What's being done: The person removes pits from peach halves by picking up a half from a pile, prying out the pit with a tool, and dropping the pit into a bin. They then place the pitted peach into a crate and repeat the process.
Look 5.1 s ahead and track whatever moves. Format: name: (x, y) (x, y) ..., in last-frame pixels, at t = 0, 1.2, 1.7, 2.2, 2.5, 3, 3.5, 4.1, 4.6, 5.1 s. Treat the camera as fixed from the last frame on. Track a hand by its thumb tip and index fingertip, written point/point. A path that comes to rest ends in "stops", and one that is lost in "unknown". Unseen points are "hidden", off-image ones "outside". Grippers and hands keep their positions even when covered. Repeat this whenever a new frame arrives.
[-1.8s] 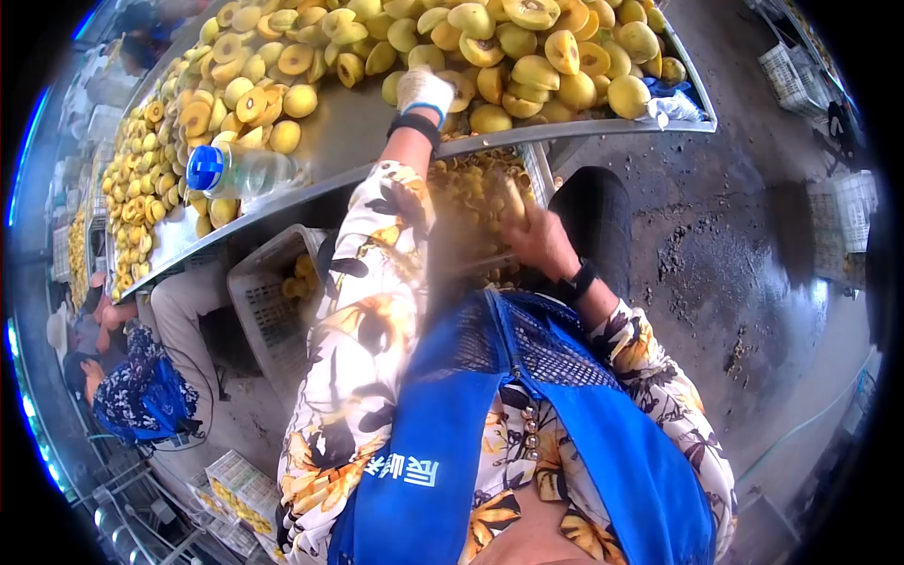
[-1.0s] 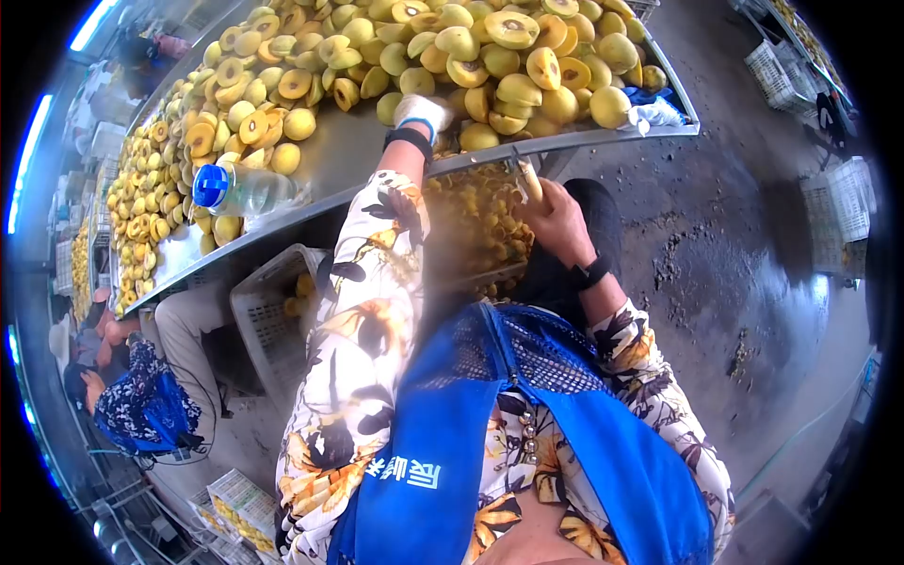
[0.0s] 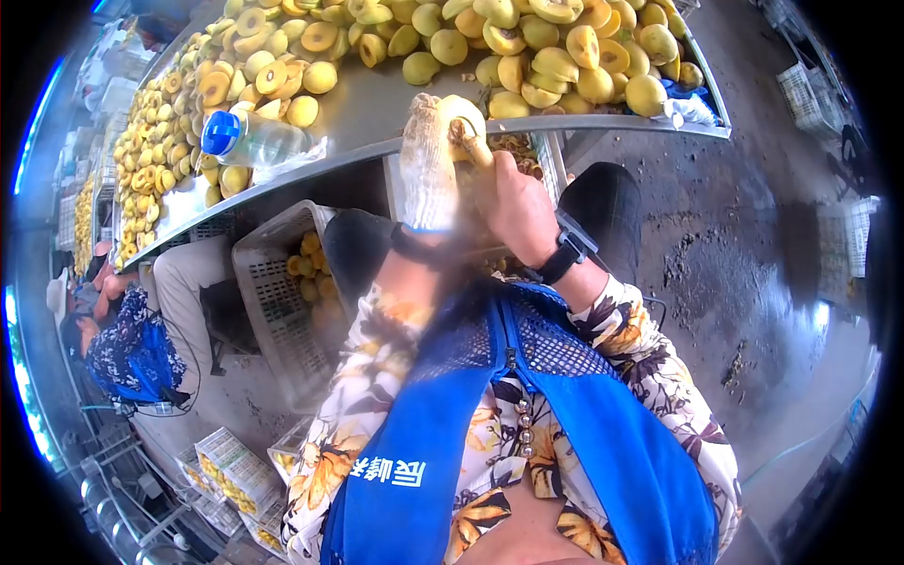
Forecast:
wooden-handled pitting tool: (476, 147) (456, 189) (459, 198) (449, 197) (474, 199) (509, 203) (444, 157) (483, 158) (455, 179) (458, 192)
yellow peach half: (460, 124) (455, 164) (463, 164) (447, 155) (297, 228) hidden hidden hidden hidden hidden
greenish-yellow peach half: (421, 68) (421, 68) (421, 68) (421, 68) (421, 68) (417, 106) (413, 149) (447, 186) (436, 173) (445, 174)
left hand: (432, 105)/(460, 100) (430, 129)/(448, 133) (453, 137)/(457, 137) (411, 122)/(432, 124) (293, 192)/(280, 208) (442, 68)/(424, 53) (371, 131)/(402, 125) (393, 132)/(447, 145) (393, 145)/(429, 147) (427, 146)/(441, 152)
right hand: (481, 185)/(499, 174) (457, 225)/(456, 226) (457, 235)/(458, 226) (446, 242)/(443, 237) (464, 233)/(465, 231) (500, 222)/(511, 228) (455, 193)/(465, 179) (461, 185)/(469, 169) (461, 212)/(477, 202) (471, 233)/(480, 217)

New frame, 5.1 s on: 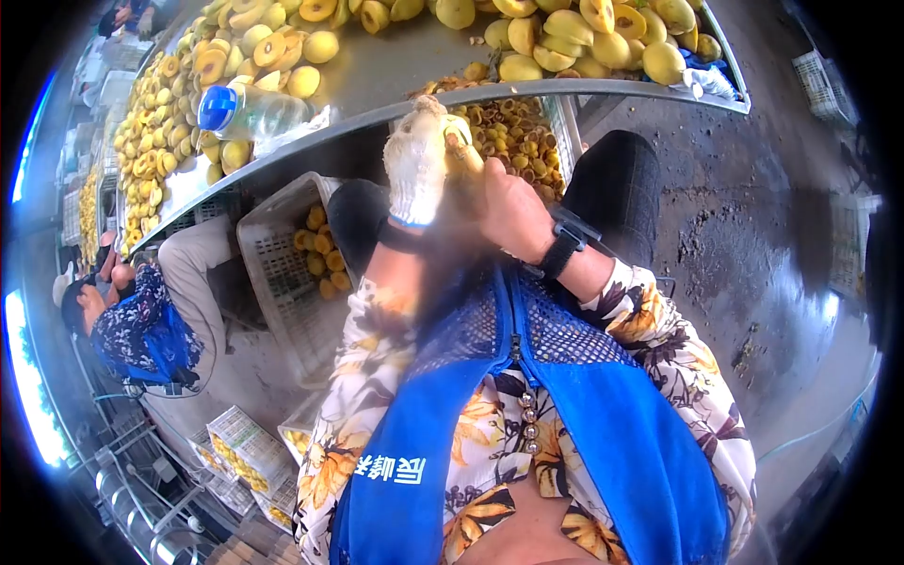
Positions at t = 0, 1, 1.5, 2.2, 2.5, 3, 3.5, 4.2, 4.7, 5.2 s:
wooden-handled pitting tool: (468, 157) (463, 171) (466, 167) (468, 164) (466, 170) (465, 184) (455, 178) (465, 147) (463, 124) (448, 143)
greenish-yellow peach half: (453, 138) (448, 152) (458, 138) (469, 132) (464, 137) (464, 150) (460, 144) (444, 150) (450, 133) (321, 187)
left hand: (434, 108)/(449, 115) (446, 111)/(458, 119) (435, 98)/(463, 119) (456, 94)/(467, 107) (447, 100)/(463, 114) (446, 109)/(465, 124) (433, 115)/(454, 120) (404, 123)/(428, 128) (434, 129)/(436, 129) (290, 175)/(311, 169)
right hand: (482, 200)/(492, 183) (474, 206)/(483, 195) (466, 184)/(471, 184) (469, 195)/(481, 188) (466, 200)/(476, 194) (462, 214)/(465, 206) (451, 220)/(450, 209) (449, 182)/(448, 176) (457, 146)/(473, 144) (451, 165)/(467, 157)

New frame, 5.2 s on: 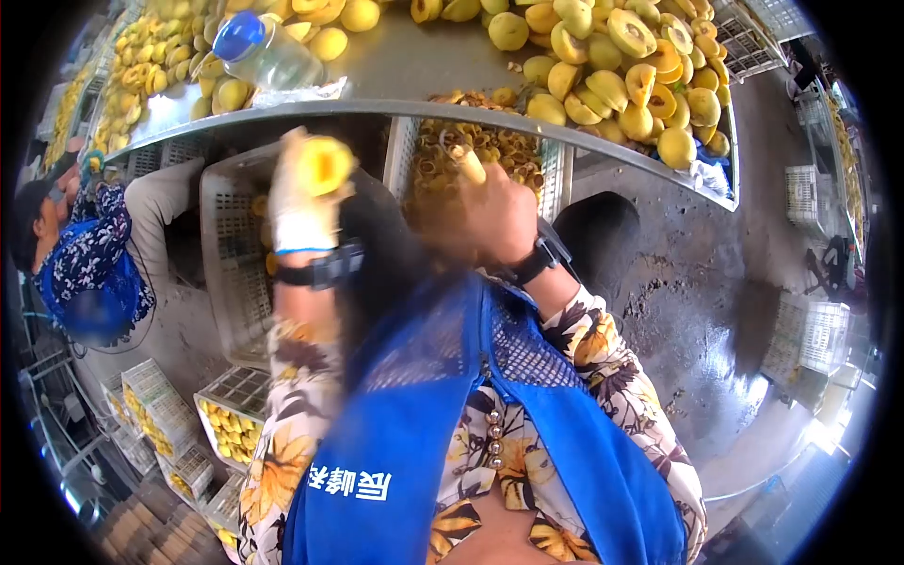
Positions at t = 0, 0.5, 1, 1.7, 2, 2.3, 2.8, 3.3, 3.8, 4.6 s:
wooden-handled pitting tool: (468, 162) (499, 201) (574, 137) (467, 227) (487, 178) (483, 183) (477, 198) (472, 202) (479, 204) (467, 195)
greenish-yellow peach half: (508, 31) (508, 31) (494, 92) (459, 169) (459, 169) (465, 171) (471, 180) (454, 174) (475, 176) (469, 174)
left hand: (296, 140)/(318, 141) (517, 32)/(494, 14) (470, 38)/(496, 56) (457, 127)/(471, 141) (451, 121)/(467, 138) (451, 124)/(470, 143) (474, 142)/(479, 147) (458, 133)/(469, 150) (478, 142)/(482, 160) (468, 139)/(472, 149)
right hand: (464, 185)/(481, 181) (493, 223)/(510, 203) (548, 151)/(567, 121) (466, 234)/(478, 219) (489, 212)/(504, 203) (489, 218)/(501, 212) (483, 239)/(494, 225) (469, 236)/(470, 232) (471, 241)/(470, 245) (461, 226)/(474, 219)

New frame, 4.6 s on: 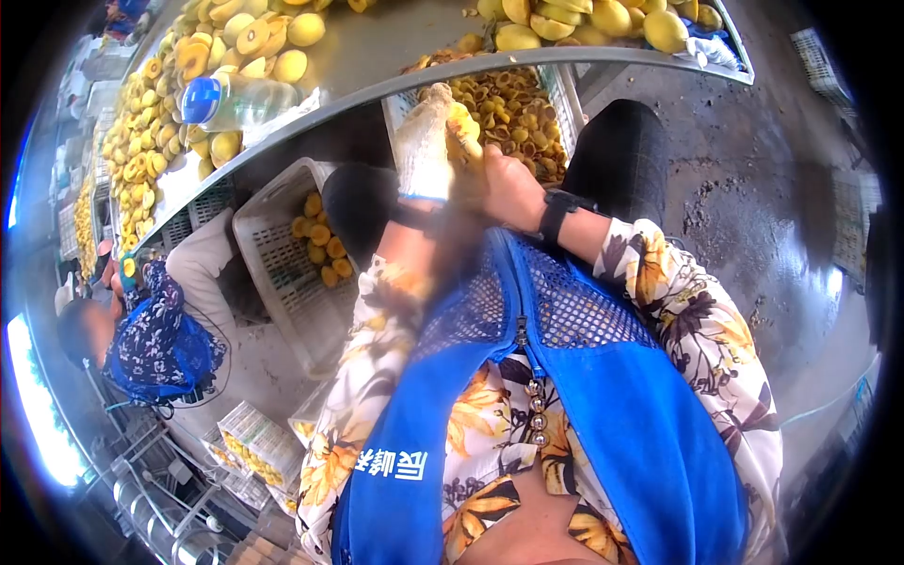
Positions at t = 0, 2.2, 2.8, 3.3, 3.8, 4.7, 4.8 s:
wooden-handled pitting tool: (470, 150) (459, 181) (450, 179) (463, 177) (448, 168) (519, 138) (548, 138)
greenish-yellow peach half: (460, 129) (458, 142) (435, 153) (446, 148) (424, 139) hidden hidden
left hand: (442, 95)/(451, 103) (430, 118)/(447, 130) (403, 126)/(426, 124) (417, 124)/(427, 118) (387, 118)/(412, 123) outside outside
right hand: (475, 182)/(486, 170) (467, 217)/(472, 216) (453, 209)/(459, 207) (463, 214)/(463, 205) (445, 194)/(445, 187) (522, 158)/(521, 155) (543, 166)/(549, 155)

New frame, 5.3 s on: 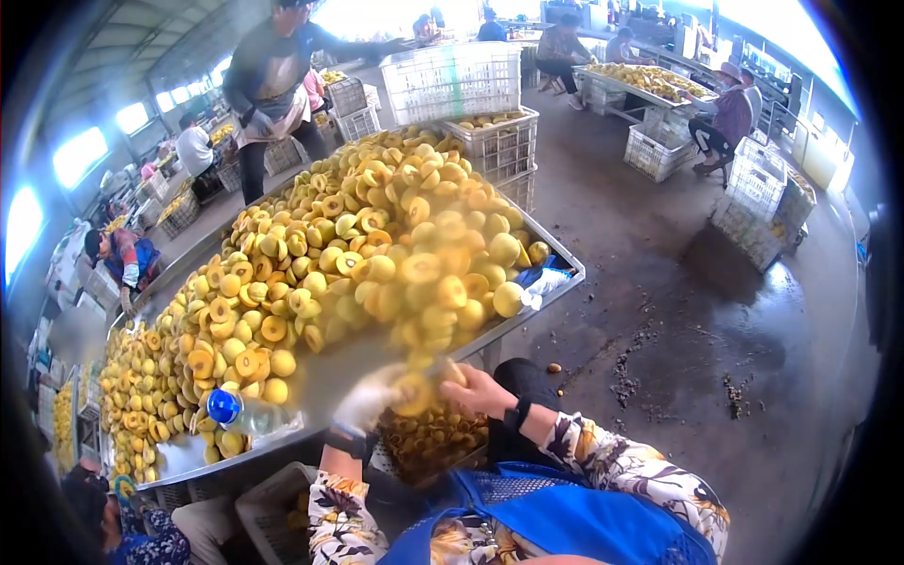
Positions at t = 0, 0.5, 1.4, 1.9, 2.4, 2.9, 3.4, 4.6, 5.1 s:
wooden-handled pitting tool: (453, 373) (414, 391) (402, 405) (403, 417) (398, 432) (404, 444) (404, 436) (460, 409) (383, 389)
yellow peach half: (411, 393) (393, 388) (399, 387) (402, 391) (410, 401) (417, 406) (343, 434) outside outside
orange-yellow peach half: hidden hidden (353, 352) (353, 352) (353, 352) (353, 352) (353, 352) hidden (386, 413)
left hand: (411, 388)/(409, 367) (364, 384)/(385, 378) (360, 392)/(374, 384) (367, 392)/(381, 390) (373, 400)/(381, 397) (384, 403)/(389, 402) (304, 439)/(328, 437) (355, 344)/(352, 346) (364, 428)/(362, 410)
right hand: (443, 392)/(443, 387) (409, 406)/(407, 395) (420, 429)/(421, 419) (412, 440)/(416, 428) (406, 455)/(409, 454) (410, 467)/(410, 463) (409, 460)/(403, 457) (453, 427)/(454, 421) (381, 406)/(383, 411)

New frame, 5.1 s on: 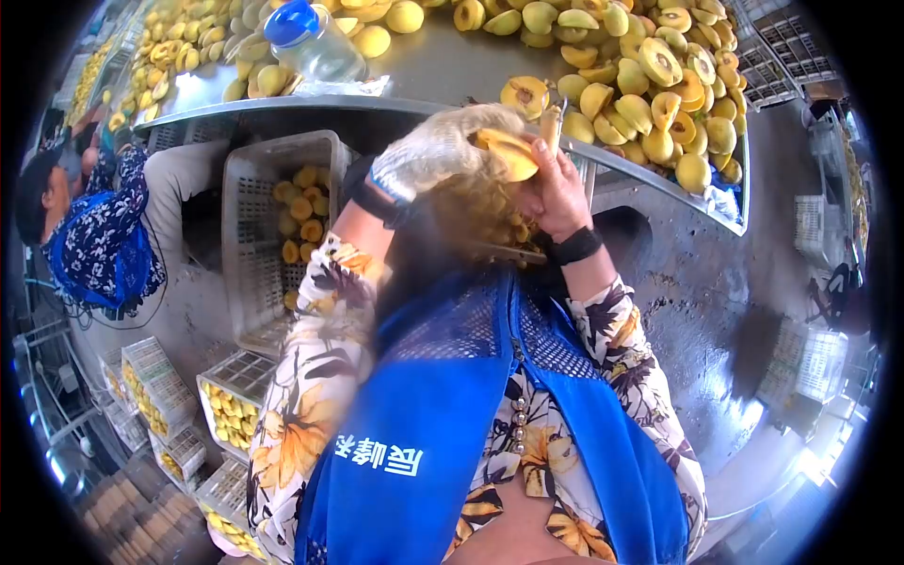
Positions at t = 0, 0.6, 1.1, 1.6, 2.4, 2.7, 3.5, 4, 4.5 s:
wooden-handled pitting tool: (551, 130) (493, 172) (486, 192) (492, 203) (488, 214) (483, 206) (524, 205) (565, 168) (526, 195)
orange-yellow peach half: (506, 153) (465, 158) (474, 167) (488, 166) (489, 176) (486, 170) hidden hidden hidden
orange-yellow peach half: (524, 96) (524, 96) (524, 96) (524, 96) (524, 96) (524, 96) (524, 96) (534, 120) (506, 178)
left hand: (504, 160)/(513, 133) (438, 120)/(471, 134) (462, 137)/(475, 149) (483, 145)/(504, 166) (497, 148)/(504, 155) (487, 139)/(505, 157) (539, 89)/(535, 59) (538, 111)/(533, 107) (484, 143)/(516, 156)
right hand: (533, 146)/(521, 151) (490, 204)/(504, 195) (488, 234)/(495, 226) (484, 235)/(484, 234) (475, 253)/(476, 249) (469, 248)/(469, 241) (515, 232)/(521, 231) (543, 181)/(558, 169) (519, 216)/(538, 206)

